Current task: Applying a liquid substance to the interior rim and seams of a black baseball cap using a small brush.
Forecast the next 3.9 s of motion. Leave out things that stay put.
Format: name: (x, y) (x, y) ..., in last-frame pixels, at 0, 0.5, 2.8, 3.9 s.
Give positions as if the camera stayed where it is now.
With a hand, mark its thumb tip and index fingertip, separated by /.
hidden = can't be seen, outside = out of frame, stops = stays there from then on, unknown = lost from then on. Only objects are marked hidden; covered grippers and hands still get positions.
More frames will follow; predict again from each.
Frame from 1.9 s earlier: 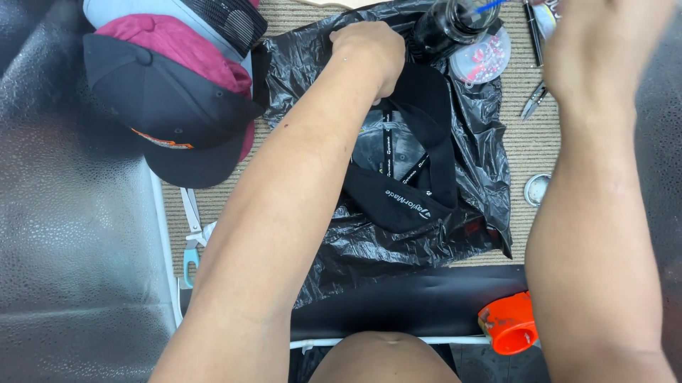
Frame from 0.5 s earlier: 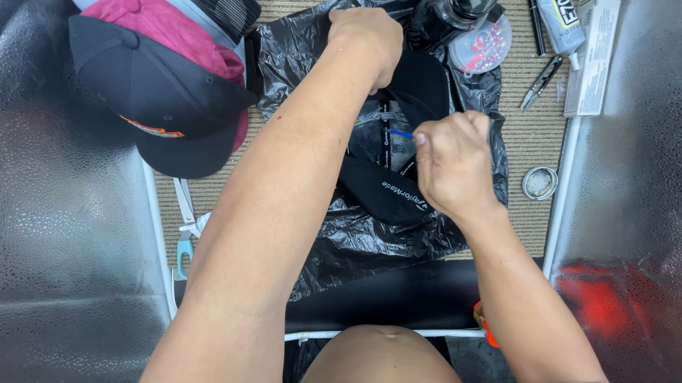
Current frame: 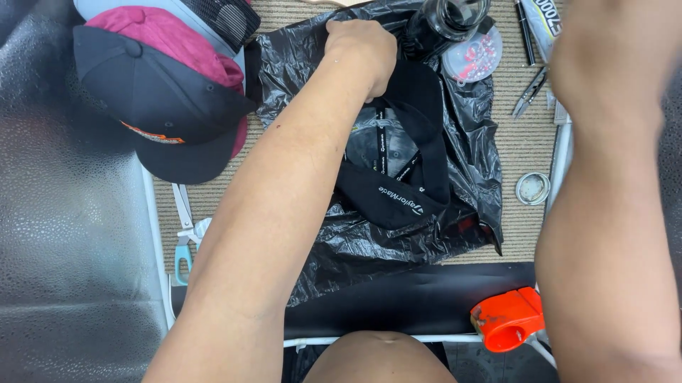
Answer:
small blue paintbrush: (451, 72) (496, 3) (485, 7) (401, 140)

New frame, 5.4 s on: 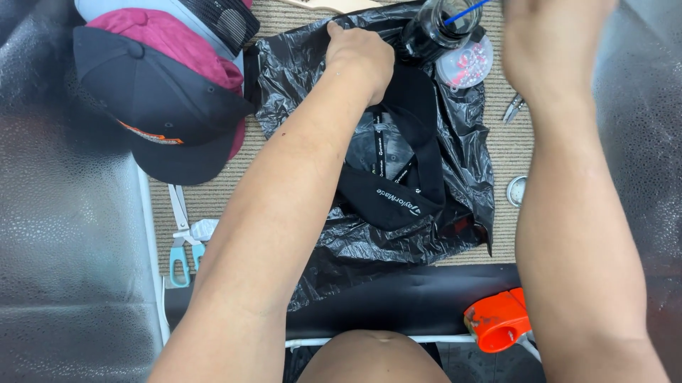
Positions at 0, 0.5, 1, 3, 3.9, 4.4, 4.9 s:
small blue paintbrush: hidden (435, 139) (396, 134) hidden (399, 136) (397, 132) (407, 122)

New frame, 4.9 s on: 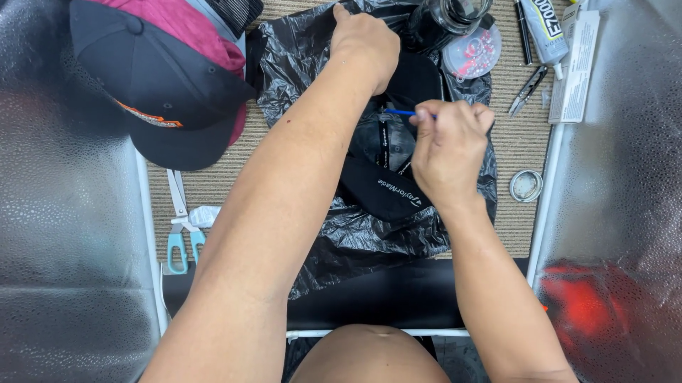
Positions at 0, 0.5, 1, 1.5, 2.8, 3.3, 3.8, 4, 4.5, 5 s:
black TaylorMade baseball cap: (390, 136) (394, 137) (392, 137) (392, 137) (387, 135) (382, 132) (383, 131) (390, 135) (404, 132) (400, 129)
small blue paintbrush: (410, 113) outside (504, 2) (427, 123) (408, 139) (419, 143) (434, 140) (439, 142) (446, 144) (483, 160)
left hand: (363, 77)/(372, 71) (361, 75)/(372, 75) (362, 74)/(372, 75) (361, 77)/(372, 71) (363, 72)/(373, 68) (373, 98)/(355, 101) (343, 130)/(308, 94) (340, 137)/(308, 85) (395, 160)/(362, 118) (355, 125)/(372, 109)
right hand: (422, 111)/(418, 118) (655, 14)/(629, 16) outside (459, 117)/(455, 120) (427, 135)/(423, 141) (414, 140)/(421, 144) (441, 148)/(438, 141) (449, 149)/(442, 141) (458, 151)/(452, 144) (497, 166)/(493, 163)

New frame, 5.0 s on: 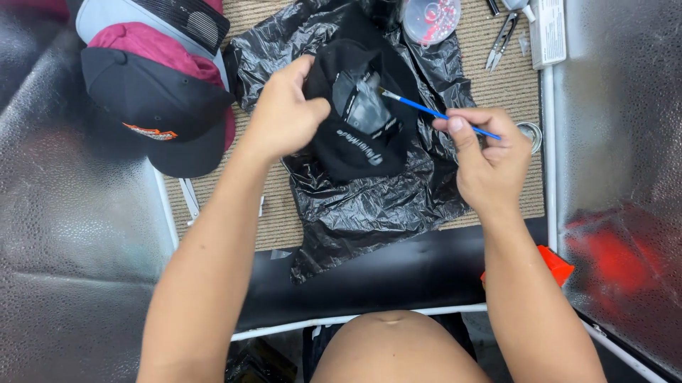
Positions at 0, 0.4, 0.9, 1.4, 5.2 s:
black TaylorMade baseball cap: (359, 104) (351, 136) (392, 115) (372, 111) (366, 113)
small blue paintbrush: (439, 115) (422, 145) (414, 118) (418, 100) hidden
left hand: (315, 108)/(329, 91) (330, 84)/(349, 93) (358, 90)/(372, 57) (338, 134)/(304, 91) (364, 137)/(353, 106)
right hand: (452, 118)/(450, 117) (432, 143)/(431, 144) (423, 113)/(423, 118) (433, 94)/(427, 95) unknown

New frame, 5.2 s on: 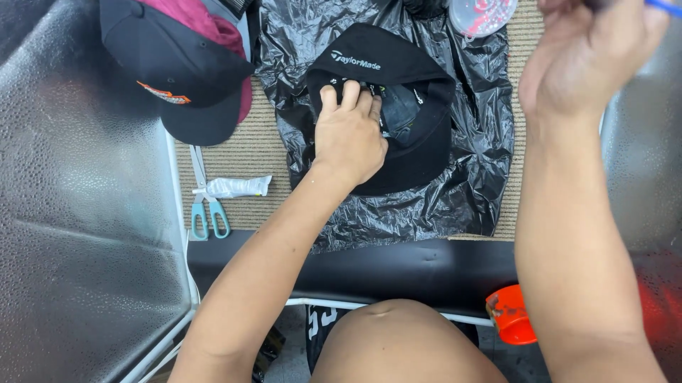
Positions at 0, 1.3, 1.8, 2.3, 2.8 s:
small blue paintbrush: hidden (398, 98) (441, 90) hidden hidden
left hand: (380, 134)/(374, 98) (389, 142)/(375, 113) (391, 144)/(378, 107) (380, 145)/(375, 113) (381, 143)/(375, 110)

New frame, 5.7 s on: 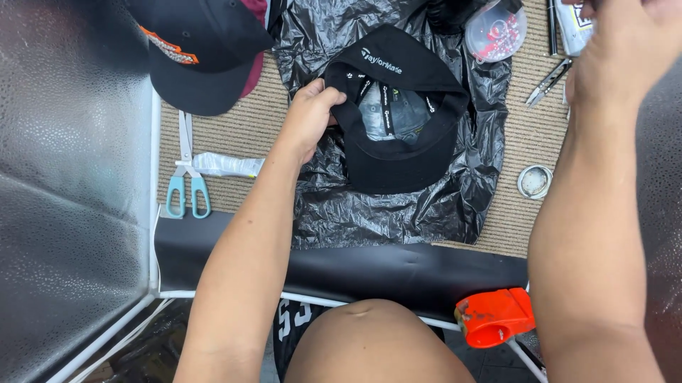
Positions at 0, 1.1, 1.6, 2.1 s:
small blue paintbrush: hidden (416, 102) (471, 81) outside
left hand: (345, 96)/(345, 94) (347, 84)/(330, 71) (358, 72)/(358, 82) (356, 64)/(355, 81)

